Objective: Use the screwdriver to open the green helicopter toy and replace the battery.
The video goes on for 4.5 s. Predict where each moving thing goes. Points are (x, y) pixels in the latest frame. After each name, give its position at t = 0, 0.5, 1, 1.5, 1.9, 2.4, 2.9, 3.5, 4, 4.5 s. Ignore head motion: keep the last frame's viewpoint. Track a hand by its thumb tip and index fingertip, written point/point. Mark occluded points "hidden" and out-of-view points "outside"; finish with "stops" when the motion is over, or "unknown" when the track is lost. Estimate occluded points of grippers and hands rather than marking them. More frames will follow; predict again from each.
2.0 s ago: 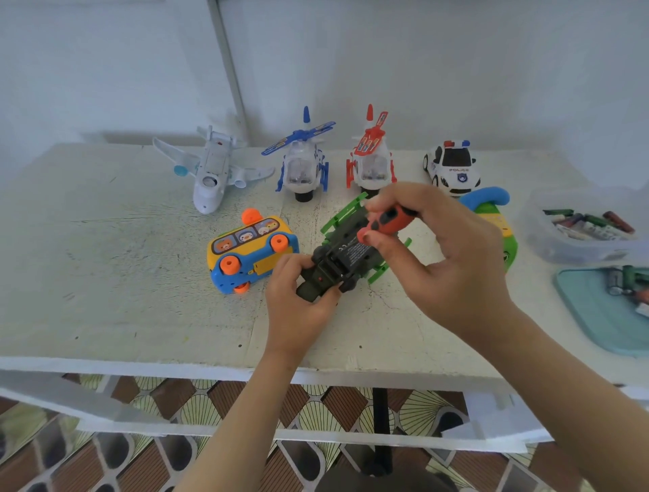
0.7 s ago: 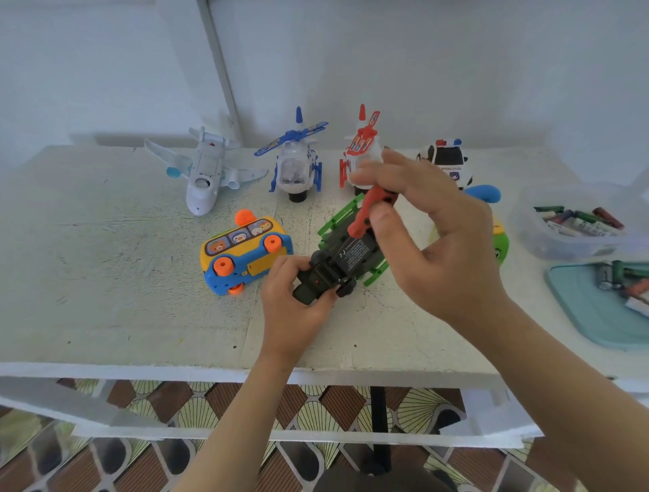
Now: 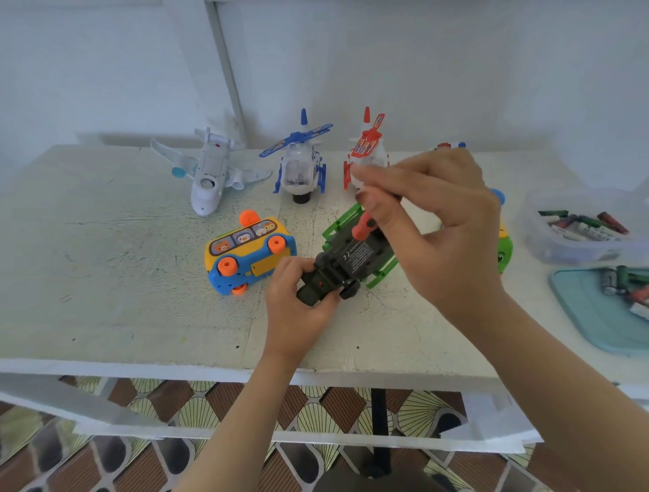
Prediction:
red-handled screwdriver: (366, 223) (362, 219) (363, 210) (370, 217) (411, 285) (389, 307) (409, 257) (404, 228) (376, 210) (379, 208)
right hand: (368, 182)/(359, 157) (356, 185)/(350, 148) (367, 186)/(362, 122) (375, 199)/(355, 165) (405, 290)/(401, 292) (388, 317)/(380, 314) (403, 265)/(416, 243) (388, 221)/(403, 213) (361, 207)/(380, 179) (366, 207)/(385, 186)

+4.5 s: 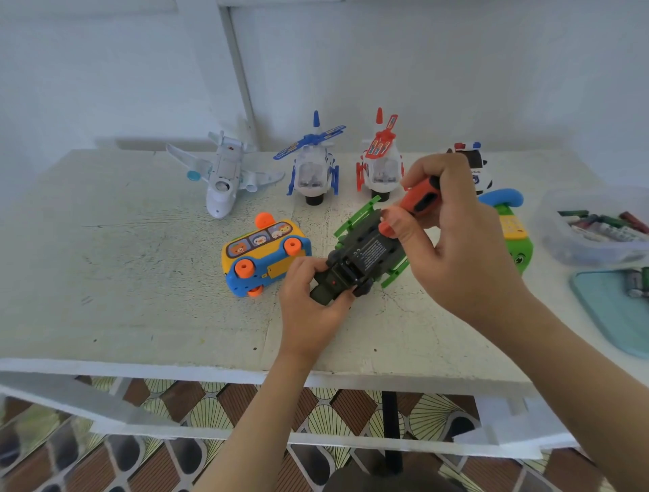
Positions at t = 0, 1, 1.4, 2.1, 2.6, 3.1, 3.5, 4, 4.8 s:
red-handled screwdriver: (402, 210) (379, 210) (383, 206) (391, 211) (381, 215) (389, 213) (386, 215) (388, 215) (419, 274)
right hand: (388, 209)/(408, 187) (370, 180)/(371, 150) (404, 161)/(378, 154) (420, 164)/(386, 159) (399, 172)/(373, 167) (402, 167)/(394, 152) (391, 163)/(383, 149) (386, 171)/(383, 151) (411, 275)/(419, 282)

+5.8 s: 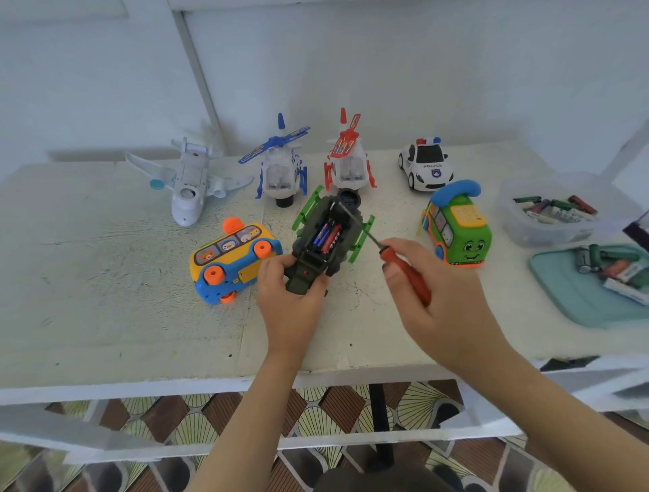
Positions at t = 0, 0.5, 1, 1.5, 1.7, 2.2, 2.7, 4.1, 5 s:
green toy helicopter: (327, 236) (330, 238) (340, 210) (479, 148) (536, 136) (583, 138) (574, 151) (585, 155) (567, 153)
red-handled screwdriver: (393, 260) (401, 236) (455, 230) (606, 204) (646, 197) outside (645, 185) (644, 198) (636, 198)
red battery: (332, 238) (334, 242) (350, 214) (497, 156) (551, 145) (602, 149) (597, 163) (635, 204) (635, 204)
blue and purple battery: (321, 235) (326, 239) (339, 211) (478, 153) (531, 142) (575, 150) (572, 163) (579, 162) (560, 160)
left hand: (325, 276)/(303, 265) (325, 275)/(306, 246) (328, 243)/(312, 222) (454, 175)/(447, 145) (505, 164)/(502, 132) (562, 168)/(554, 138) (557, 179)/(550, 153) (571, 182)/(557, 154) (558, 186)/(539, 163)
right hand: (385, 262)/(374, 247) (395, 238)/(382, 223) (450, 232)/(448, 237) (619, 204)/(585, 218) (644, 198)/(627, 213) outside (645, 183)/(640, 202) (639, 196)/(631, 207) (634, 193)/(624, 207)

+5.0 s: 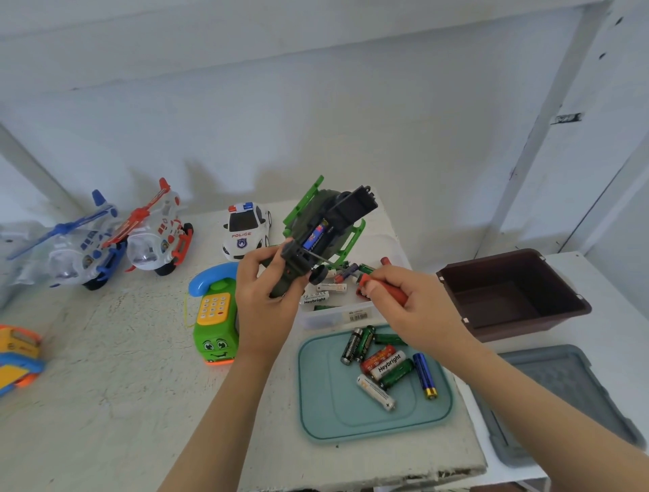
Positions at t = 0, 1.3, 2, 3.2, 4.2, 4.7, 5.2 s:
green toy helicopter: (314, 231) (322, 233) (324, 231) (320, 233) (303, 225) (307, 234) (307, 242)
red-handled screwdriver: (371, 284) (383, 259) (390, 254) (418, 261) (375, 285) (367, 292) (374, 285)
blue and purple battery: (313, 237) (326, 238) (327, 236) (347, 272) stops
left hand: (301, 271)/(290, 243) (307, 268)/(297, 234) (308, 263)/(299, 233) (301, 261)/(300, 233) (294, 268)/(281, 237) (294, 265)/(290, 243) (292, 273)/(279, 248)
right hand: (366, 280)/(361, 294) (378, 256)/(384, 275) (386, 254)/(391, 270) (412, 257)/(423, 276) (372, 281)/(378, 309) (363, 284)/(366, 309) (378, 277)/(372, 303)

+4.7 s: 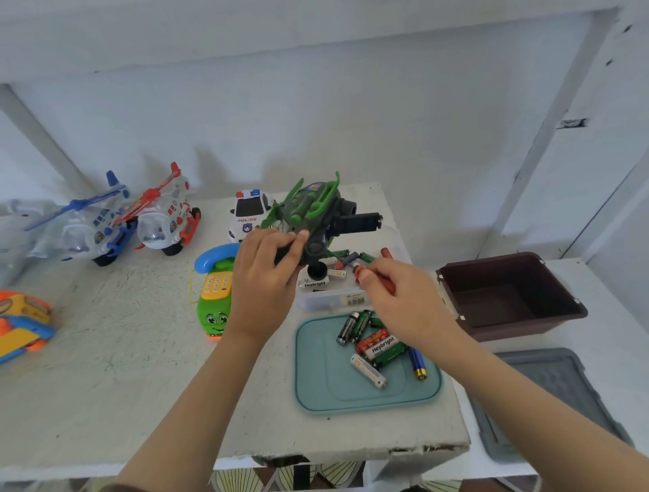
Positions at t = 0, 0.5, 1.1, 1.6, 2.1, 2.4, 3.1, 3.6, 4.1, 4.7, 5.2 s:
green toy helicopter: (310, 218) (310, 225) (265, 244) (208, 351) (199, 369) (198, 374) (170, 368) (160, 372) (155, 376) (173, 389) (184, 388)
red-handled screwdriver: (365, 273) (372, 268) (319, 353) (313, 373) (313, 373) (306, 370) (258, 394) (238, 411) (195, 449) (210, 436) (303, 380)
white battery: (368, 370) (368, 370) hidden hidden (358, 373) (346, 381) (346, 381) (346, 381) (346, 381) (346, 381) hidden
left hand: (296, 247)/(294, 225) (294, 254)/(283, 229) (241, 269)/(236, 254) (189, 392)/(184, 370) (168, 403)/(177, 378) (171, 400)/(176, 365) (144, 384)/(158, 354) (133, 390)/(149, 359) (132, 388)/(144, 361) (168, 393)/(145, 375) (170, 407)/(166, 368)
right hand: (361, 267)/(363, 290) (376, 261)/(369, 286) (311, 350)/(332, 359) (338, 353)/(355, 349) (365, 369)/(373, 359) (329, 355)/(344, 351) (282, 396)/(284, 374) (269, 413)/(281, 386) (230, 449)/(243, 419) (244, 435)/(261, 424) (330, 373)/(333, 365)

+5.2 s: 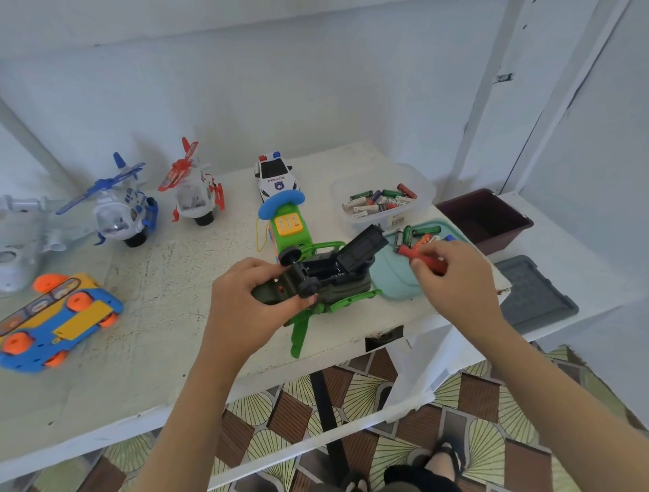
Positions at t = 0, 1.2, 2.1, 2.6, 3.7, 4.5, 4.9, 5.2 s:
green toy helicopter: (320, 280) (326, 283) (307, 283) (306, 281) (319, 285) (317, 284) (306, 289) (300, 294)
red-handled screwdriver: (410, 253) hidden (390, 252) stops
white battery: hidden (366, 234) (336, 265) (320, 280) (317, 283) (317, 283) (307, 284) hidden
black and silver battery: (399, 239) (399, 239) (399, 239) (399, 239) (399, 239) (380, 216) (313, 265) (307, 282)
left hand: (314, 296)/(300, 270) (316, 311)/(308, 280) (310, 313)/(302, 276) (306, 310)/(300, 271) (304, 312)/(299, 282) stops
right hand: (415, 255)/(413, 252) (375, 225)/(378, 212) (329, 289)/(307, 278) (328, 293)/(308, 284) (422, 236)/(409, 232) (379, 212)/(381, 200) (309, 270)/(307, 255) (307, 281)/(298, 280)

